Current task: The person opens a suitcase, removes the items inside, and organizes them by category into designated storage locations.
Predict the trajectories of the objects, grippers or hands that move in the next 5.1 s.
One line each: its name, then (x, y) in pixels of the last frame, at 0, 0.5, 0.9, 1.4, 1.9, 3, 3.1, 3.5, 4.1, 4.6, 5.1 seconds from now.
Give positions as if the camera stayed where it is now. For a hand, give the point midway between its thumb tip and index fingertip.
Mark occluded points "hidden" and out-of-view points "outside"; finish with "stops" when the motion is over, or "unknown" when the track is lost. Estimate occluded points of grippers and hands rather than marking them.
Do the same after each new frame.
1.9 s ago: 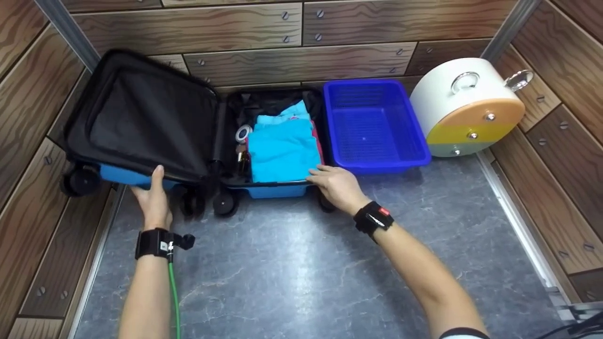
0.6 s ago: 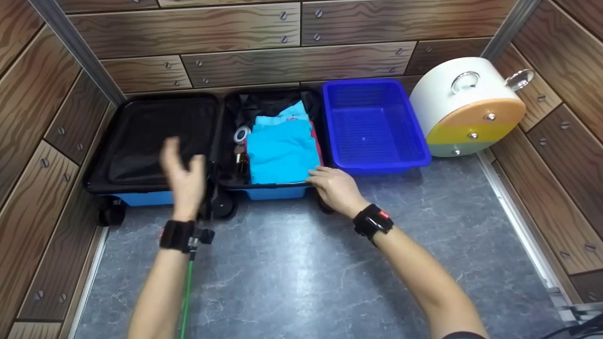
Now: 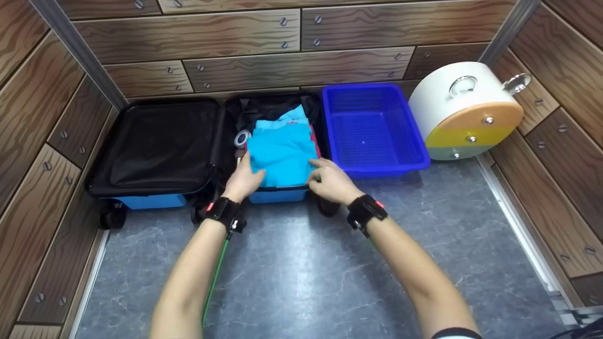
folded turquoise shirt: (281, 155) (281, 157) (280, 156) (281, 155) (282, 160) (286, 161) (287, 161) (296, 147) (336, 124) (361, 122) (365, 128)
left hand: (267, 165) (267, 171) (263, 164) (263, 161) (270, 167) (275, 166) (277, 163) (291, 147) (327, 129) (351, 137) (364, 144)
right hand: (317, 186) (318, 157) (314, 162) (317, 153) (316, 162) (318, 157) (318, 156) (325, 145) (364, 126) (389, 127) (393, 140)

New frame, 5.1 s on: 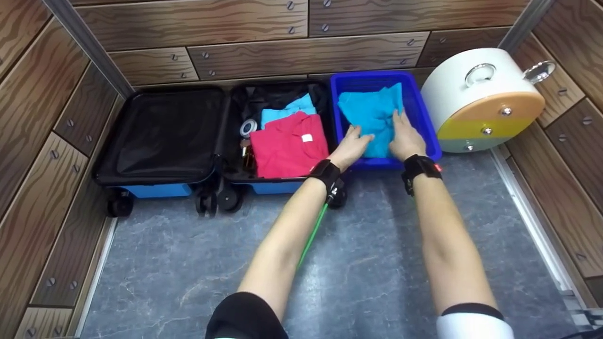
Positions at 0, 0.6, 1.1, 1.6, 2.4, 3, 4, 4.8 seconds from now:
folded turquoise shirt: (373, 119) (380, 127) (378, 138) stops
folded red shirt: (287, 146) (287, 146) (287, 146) (287, 146) (280, 157) stops
left hand: (373, 136) (374, 137) (350, 126) unknown
right hand: (403, 131) (409, 139) (392, 132) (363, 129) (324, 147) (324, 151) stops

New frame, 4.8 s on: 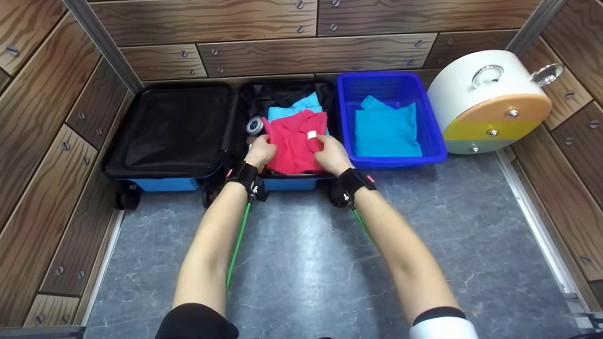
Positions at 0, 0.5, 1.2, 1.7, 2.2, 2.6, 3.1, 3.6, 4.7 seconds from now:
folded red shirt: (296, 142) (296, 141) (301, 124) (327, 117) (353, 117) (367, 116) (375, 117) (378, 131) (380, 128)
left hand: (284, 148) (281, 144) (289, 127) (315, 122) (340, 124) (359, 131) (371, 136) (363, 135) (311, 123)
right hand: (327, 150) (329, 148) (339, 134) (364, 125) (387, 122) (396, 124) (394, 125) (396, 138) (360, 123)

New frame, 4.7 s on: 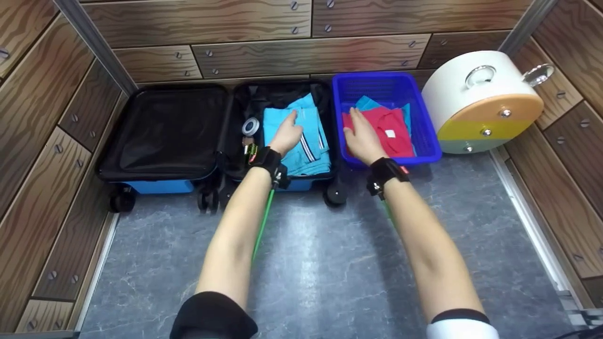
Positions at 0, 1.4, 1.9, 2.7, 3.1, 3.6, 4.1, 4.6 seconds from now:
light blue shorts with a stripe: (301, 137) (289, 137) (289, 137) (289, 130) (306, 105) (349, 104) (364, 106) (370, 123)
left hand: (306, 124) (279, 155) (282, 158) (276, 142) (295, 128) (332, 125) (351, 126) (343, 129)
right hand: (356, 124) (328, 146) (326, 146) (325, 137) (344, 122) (382, 119) (401, 121) (403, 128)

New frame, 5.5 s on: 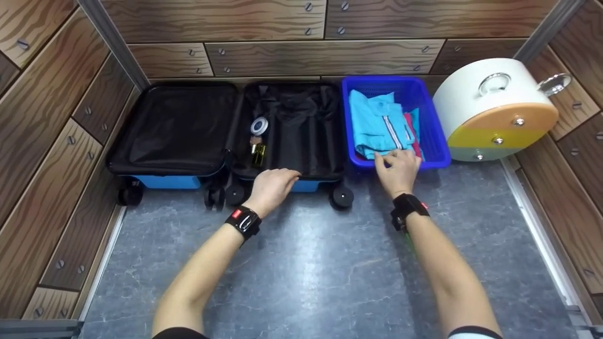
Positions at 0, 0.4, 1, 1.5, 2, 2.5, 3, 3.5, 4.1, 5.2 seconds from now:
white oval cosmetics organizer: (495, 109) (495, 109) (495, 109) (487, 109) (489, 111) (496, 126) (509, 154) (500, 193) (462, 206) (436, 202)
orange drawer: (513, 118) (513, 118) (513, 118) (482, 123) (490, 124) (512, 139) (520, 170) (496, 196) (435, 201) (404, 194)
right hand: (384, 163) (384, 164) (480, 87) (498, 81) (498, 89) (505, 102) (513, 123) (497, 140) (454, 143) (433, 138)

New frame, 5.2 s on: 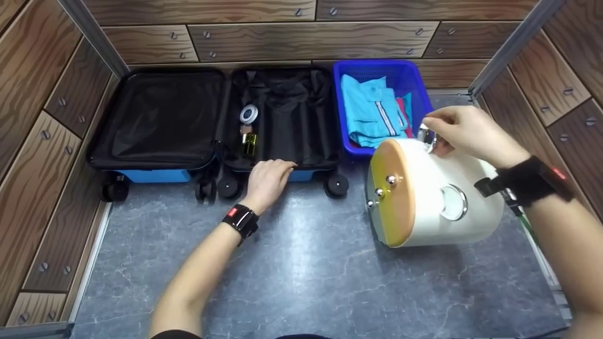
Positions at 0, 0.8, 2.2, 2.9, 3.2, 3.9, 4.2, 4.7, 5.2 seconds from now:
orange drawer: (401, 185) (401, 186) (409, 187) (384, 186) stops
small yellow glass bottle: (250, 144) (250, 144) (250, 144) (250, 144) (250, 144) (252, 141) (252, 139) (253, 140) (258, 131)
left hand: (304, 171) (309, 168) (406, 184) (363, 186) (358, 187) (270, 142) (260, 150) (259, 151) (264, 141)
right hand: (430, 127) (447, 176) stops

